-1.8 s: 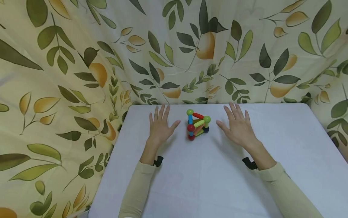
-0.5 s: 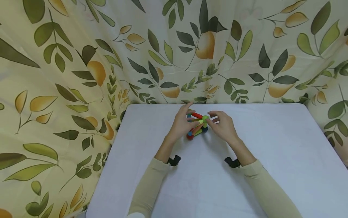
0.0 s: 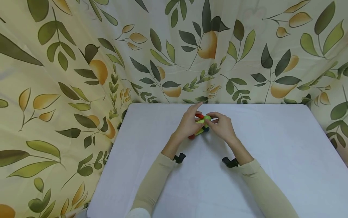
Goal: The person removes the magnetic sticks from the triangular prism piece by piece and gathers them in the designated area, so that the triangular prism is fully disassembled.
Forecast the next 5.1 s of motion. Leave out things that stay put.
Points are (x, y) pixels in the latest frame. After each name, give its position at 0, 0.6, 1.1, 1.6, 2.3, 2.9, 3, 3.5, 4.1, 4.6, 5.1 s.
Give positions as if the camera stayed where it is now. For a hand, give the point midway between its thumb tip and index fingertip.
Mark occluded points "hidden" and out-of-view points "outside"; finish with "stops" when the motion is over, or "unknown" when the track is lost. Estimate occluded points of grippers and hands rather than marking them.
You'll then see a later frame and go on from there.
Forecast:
green magnetic ball: (207, 119) (205, 124) (205, 124) (207, 122) (220, 120) (230, 119) (231, 120) (235, 119) stops
short lime magnetic stick: (201, 122) (199, 125) (198, 125) (199, 124) (198, 125) (196, 125) stops
left hand: (209, 113) (212, 117) (212, 117) (211, 117) (210, 117) (203, 115) (201, 115) (198, 115) (196, 119) stops
right hand: (212, 118) (210, 123) (210, 123) (214, 120) (225, 118) (235, 117) (236, 118) (239, 117) (238, 118) (235, 114) (213, 122)

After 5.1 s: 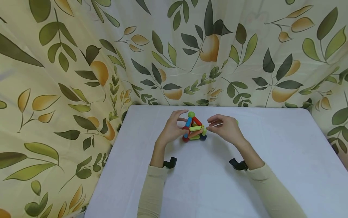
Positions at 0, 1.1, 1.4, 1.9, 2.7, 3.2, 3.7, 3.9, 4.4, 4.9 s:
short lime magnetic stick: (195, 128) (194, 128) (195, 128) (207, 123) (238, 123) (252, 126) (248, 130) stops
left hand: (195, 121) (195, 120) (195, 121) (190, 119) (194, 122) (193, 122) (193, 121) (193, 122) (193, 117) (196, 111)
right hand: (214, 125) (203, 125) (204, 125) (218, 120) (249, 120) (262, 124) (258, 127) (258, 127) (257, 124) (227, 123)

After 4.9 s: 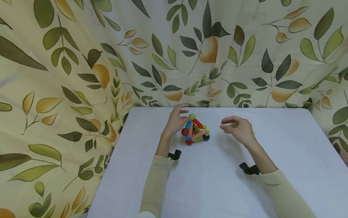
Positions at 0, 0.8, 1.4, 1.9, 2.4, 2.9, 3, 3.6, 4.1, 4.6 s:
short red magnetic stick: (198, 123) (198, 124) (198, 122) (199, 123) (206, 122) (226, 123) (229, 124) (245, 129) (252, 133) (249, 133)
long peach magnetic stick: (199, 135) (199, 136) (200, 138) (200, 137) (203, 145) stops
left hand: (196, 112) (198, 112) (198, 112) (198, 109) (197, 110) (197, 111) (197, 111) (192, 114) (191, 115) (188, 123)
right hand: (227, 124) (208, 124) (206, 122) (208, 123) (216, 121) (235, 123) (239, 123) (255, 128) (261, 132) (259, 132)

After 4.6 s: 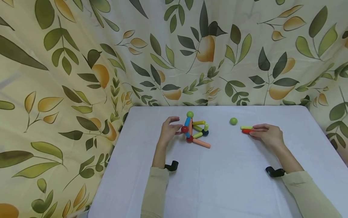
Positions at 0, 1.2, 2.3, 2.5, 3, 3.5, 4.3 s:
long peach magnetic stick: (202, 143) (202, 143) (200, 141) (200, 141) (206, 141) (219, 129) (213, 118)
left hand: (186, 121) (192, 133) stops
right hand: (257, 130) (217, 140) (213, 138) (213, 138) (218, 138) (232, 128) (225, 116)

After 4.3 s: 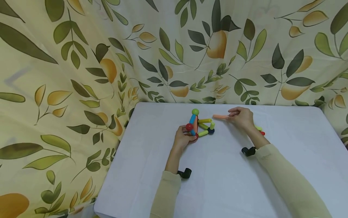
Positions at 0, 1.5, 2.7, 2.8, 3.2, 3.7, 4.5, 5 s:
short lime magnetic stick: (212, 125) (213, 125) (213, 123) (213, 124) (213, 126) (214, 126) (234, 122) (247, 127)
left hand: (199, 131) (193, 112) (217, 120) (217, 120) (217, 120) (218, 120) (220, 122) (219, 124)
right hand: (234, 115) (221, 114) (219, 120) (218, 120) (220, 120) (222, 120) (244, 116) (259, 122)

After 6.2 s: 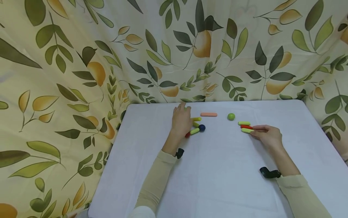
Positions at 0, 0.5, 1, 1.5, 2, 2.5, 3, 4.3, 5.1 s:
long yellow magnetic stick: (196, 119) (196, 119) (197, 120) (197, 119) (197, 118) (198, 119) (200, 118) (203, 118) (204, 118)
left hand: (196, 114) (196, 116) (196, 116) (199, 115) (198, 108) (201, 112) (202, 112) (203, 110) (204, 113)
right hand: (257, 129) (251, 122) (212, 118) (208, 117) (205, 116) (206, 116) (207, 115) (213, 115) (210, 116)

